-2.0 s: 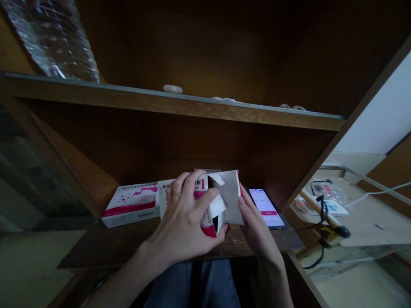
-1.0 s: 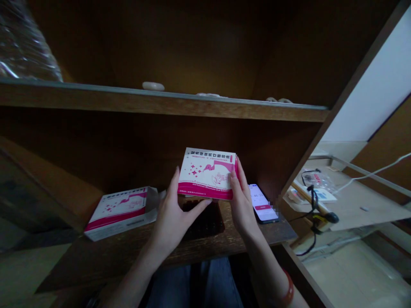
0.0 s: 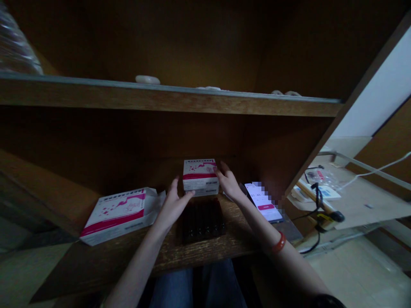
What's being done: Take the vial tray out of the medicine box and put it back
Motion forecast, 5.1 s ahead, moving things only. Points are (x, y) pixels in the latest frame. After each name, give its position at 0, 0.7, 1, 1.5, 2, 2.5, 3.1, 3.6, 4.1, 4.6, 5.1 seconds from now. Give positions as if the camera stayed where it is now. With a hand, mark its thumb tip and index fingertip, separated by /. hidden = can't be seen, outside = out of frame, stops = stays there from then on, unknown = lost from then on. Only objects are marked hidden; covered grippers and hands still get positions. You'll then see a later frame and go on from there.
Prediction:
tray of brown vials: (202, 221) (202, 221) (202, 221) (202, 221) (204, 218) (204, 216) (205, 190) (203, 202) (198, 204) (208, 211) (216, 208)
right hand: (216, 168)/(215, 162) (273, 200)/(268, 192) (272, 200)/(266, 192) (241, 179)/(244, 180) (222, 204)/(220, 199) (213, 219)/(212, 201) (218, 182)/(216, 177) (220, 185)/(209, 198) (220, 207)/(217, 188) (222, 217)/(220, 199) (224, 201)/(221, 201)

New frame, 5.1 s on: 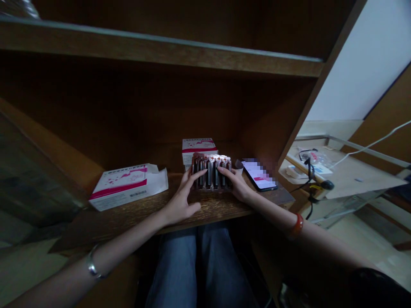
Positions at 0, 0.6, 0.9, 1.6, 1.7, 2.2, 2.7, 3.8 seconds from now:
tray of brown vials: (211, 173) (198, 181) (196, 176) (208, 178) (216, 171) (203, 177) (196, 175) (197, 179)
folded white paper leaflet: (238, 170) (238, 170) (238, 170) (238, 170) (238, 170) (238, 170) (228, 169) (207, 176)
left hand: (197, 198)/(205, 170) (200, 189)/(190, 176) (198, 180)/(194, 177) (174, 173)/(194, 173) (181, 184)/(191, 175) (201, 183)/(199, 175) (192, 175)/(191, 171) (194, 178)/(191, 170)
right hand: (218, 167)/(216, 170) (219, 164)/(211, 178) (218, 180)/(223, 153) (218, 186)/(219, 166) (218, 183)/(221, 170) (209, 177)/(213, 187) (233, 170)/(230, 170) (209, 176)/(207, 181)

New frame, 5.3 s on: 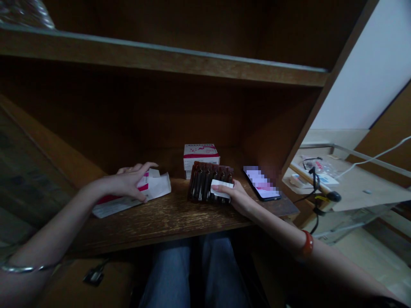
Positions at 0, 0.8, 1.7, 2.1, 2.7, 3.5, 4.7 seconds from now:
pink and white medicine box: hidden (160, 188) (170, 198) (163, 192) (169, 187) (176, 199) (190, 190)
tray of brown vials: (211, 184) (213, 181) (210, 185) (203, 182) (198, 189) hidden hidden
folded white paper leaflet: (222, 188) (221, 187) (213, 192) (206, 182) (194, 172) hidden hidden
right hand: (212, 188)/(212, 180) (209, 186)/(214, 172) (212, 184)/(215, 167) (210, 186)/(220, 183) (211, 201)/(205, 174) (204, 208)/(205, 173) (209, 199)/(208, 171)

